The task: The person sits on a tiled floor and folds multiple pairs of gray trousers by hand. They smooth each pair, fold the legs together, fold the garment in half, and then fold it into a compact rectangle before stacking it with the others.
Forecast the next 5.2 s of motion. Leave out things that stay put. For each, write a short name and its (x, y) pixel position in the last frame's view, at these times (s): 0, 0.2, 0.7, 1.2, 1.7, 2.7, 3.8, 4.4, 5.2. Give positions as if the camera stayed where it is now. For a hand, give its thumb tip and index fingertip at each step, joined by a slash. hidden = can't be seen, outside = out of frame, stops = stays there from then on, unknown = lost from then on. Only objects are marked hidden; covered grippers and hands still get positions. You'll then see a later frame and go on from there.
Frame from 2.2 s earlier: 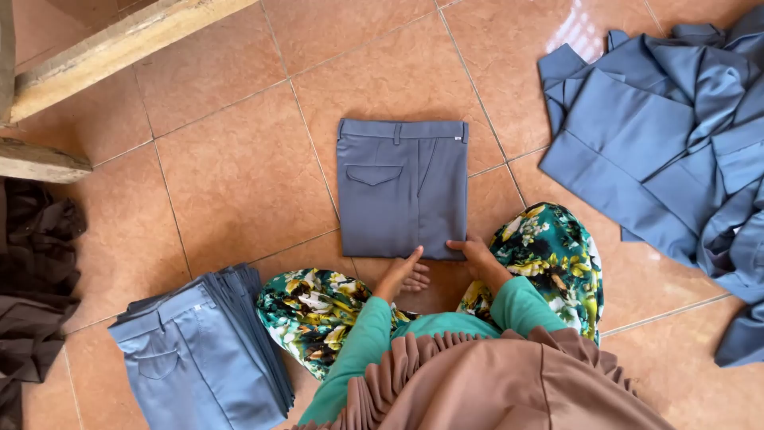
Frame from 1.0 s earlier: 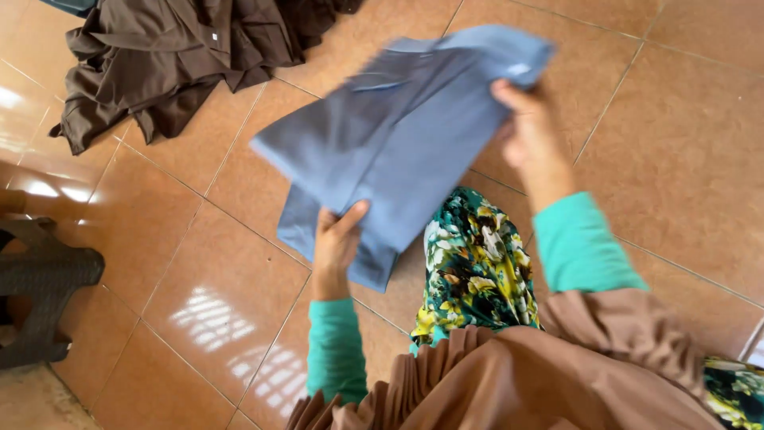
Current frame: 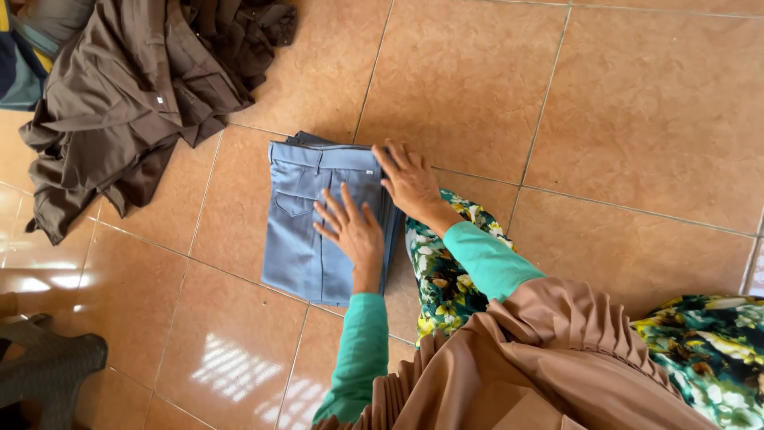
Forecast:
gray-blue trousers: (322, 223) (325, 225) (397, 182) stops
left hand: (364, 206)/(342, 185) (374, 197)/(356, 177) (458, 157)/(449, 130) (580, 174)/(580, 148) outside outside (691, 244)/(686, 224) outside (763, 216)/(724, 200)
right hand: (384, 180)/(373, 144) (387, 193)/(372, 161) (481, 163)/(483, 124) (628, 186)/(661, 152) outside outside outside outside outside

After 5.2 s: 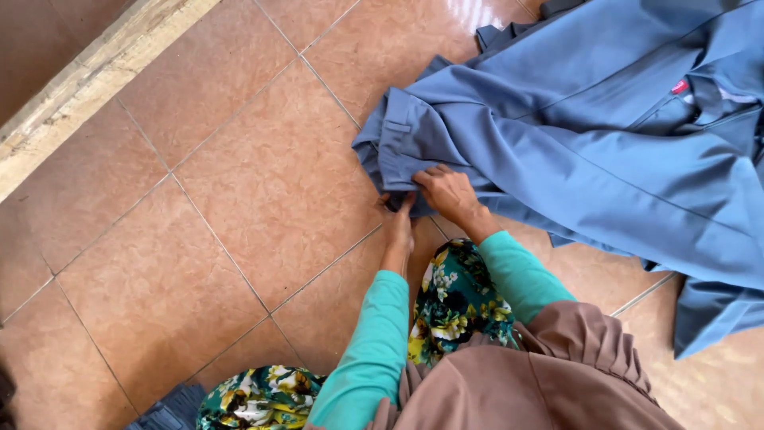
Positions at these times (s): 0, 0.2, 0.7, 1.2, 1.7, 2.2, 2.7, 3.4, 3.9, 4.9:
gray-blue trousers: (567, 149) (557, 149) (424, 192) (351, 225) (291, 259) (305, 250) (285, 247) (280, 252) (259, 270) (275, 266)
left hand: (406, 189)/(386, 192) (387, 196)/(368, 187) (260, 272)/(271, 274) (237, 319)/(249, 322) (202, 343)/(183, 376) (264, 280)/(264, 278) (184, 248)/(169, 238) (307, 307)/(281, 270) (253, 230)/(247, 213) (350, 277)/(344, 267)
right hand: (423, 189)/(417, 183) (427, 203)/(413, 189) (328, 270)/(312, 253) (371, 279)/(356, 267) (369, 284)/(356, 277) (444, 254)/(446, 232) (450, 114)/(449, 96) (461, 193)/(468, 164) (431, 180)/(449, 164) (456, 182)/(481, 167)

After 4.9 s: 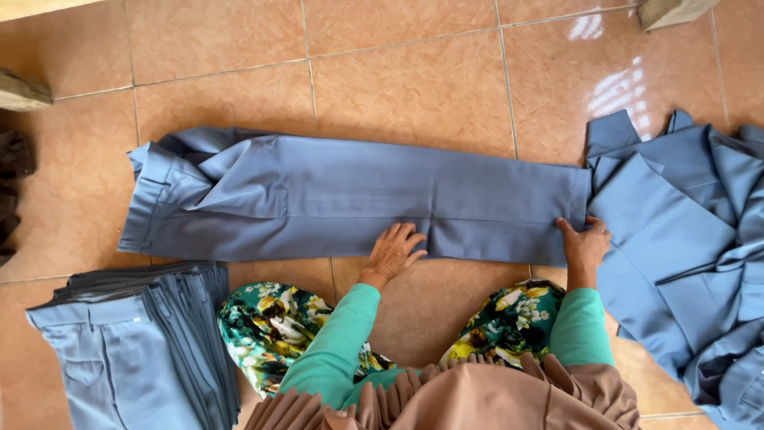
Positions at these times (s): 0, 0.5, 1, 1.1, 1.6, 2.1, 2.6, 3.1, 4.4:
gray-blue trousers: (358, 201) (373, 206) (368, 226) (373, 226) (360, 219) (363, 209) (360, 211) (417, 231) (391, 232)
left hand: (425, 251)/(422, 239) (425, 270)/(424, 265) (433, 242)/(440, 231) (367, 213)/(368, 202) (229, 151)/(227, 156) (312, 178)/(302, 174) (374, 238)/(373, 220) (450, 271)/(453, 243) (349, 260)/(323, 259)
right hand: (560, 222)/(588, 222) (586, 213)/(601, 207) (495, 221)/(513, 213) (423, 234)/(439, 219) (390, 256)/(394, 236) (504, 231)/(517, 221) (497, 247)/(512, 237) (507, 254)/(511, 228) (422, 311)/(436, 262)

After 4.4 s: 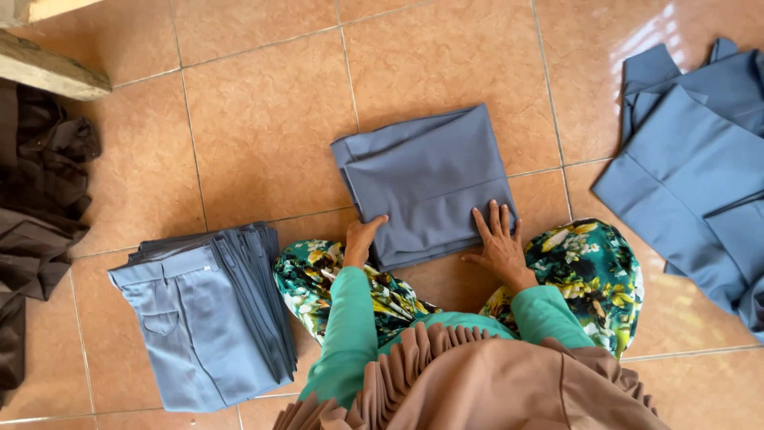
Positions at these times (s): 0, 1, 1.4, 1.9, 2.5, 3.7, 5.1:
gray-blue trousers: (427, 185) (440, 152) (440, 150) (440, 154) (432, 170) (196, 326) (168, 337)
left hand: (388, 214)/(362, 219) (430, 231)/(430, 242) (421, 217)/(412, 226) (447, 213)/(437, 219) (428, 234)/(418, 231) (240, 383)/(225, 384) (190, 266)/(163, 251)
right hand: (462, 258)/(474, 210) (476, 227)/(500, 207) (480, 197)/(483, 202) (477, 227)/(479, 232) (494, 184)/(515, 185) (231, 263)/(230, 212) (204, 258)/(169, 240)

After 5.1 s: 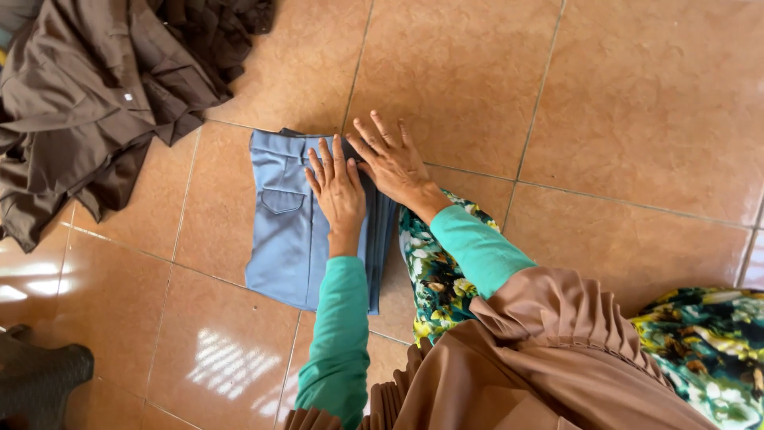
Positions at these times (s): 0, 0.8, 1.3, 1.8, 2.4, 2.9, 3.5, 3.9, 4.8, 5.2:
gray-blue trousers: hidden hidden outside outside outside outside outside outside (685, 171) (530, 130)
left hand: (349, 166)/(334, 141) (470, 145)/(469, 121) (664, 192)/(674, 171) outside outside outside outside outside (530, 141)/(532, 140) (404, 149)/(398, 147)
right hand: (361, 164)/(347, 133) (491, 140)/(504, 109) (729, 205)/outside outside outside outside outside outside (708, 246)/(696, 247) (552, 215)/(547, 207)

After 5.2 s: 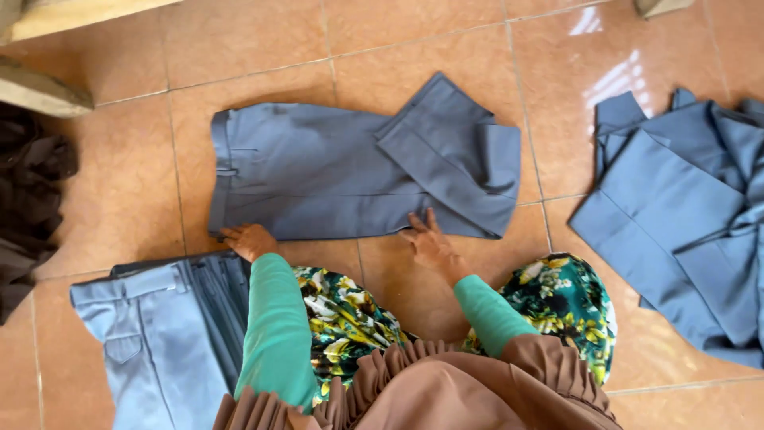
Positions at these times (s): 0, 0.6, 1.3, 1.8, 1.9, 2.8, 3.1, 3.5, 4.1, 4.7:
gray-blue trousers: (370, 171) (327, 177) (357, 186) (355, 183) (355, 182) (379, 189) (397, 191) (347, 185) (344, 182) (493, 180)
left hand: (259, 231)/(255, 230) (332, 219)/(306, 196) (276, 218)/(254, 206) (393, 245)/(394, 232) (387, 240)/(389, 233) (432, 267)/(445, 227) (480, 239)/(490, 223) (383, 223)/(372, 215) (349, 231)/(342, 212) (493, 247)/(486, 218)
right hand: (411, 241)/(405, 235) (362, 182)/(360, 143) (539, 210)/(537, 208) (596, 198)/(612, 197) (593, 208)/(611, 202) (626, 211)/(625, 197) (594, 183)/(591, 173) (488, 205)/(492, 191) (482, 223)/(494, 219) (582, 194)/(598, 189)

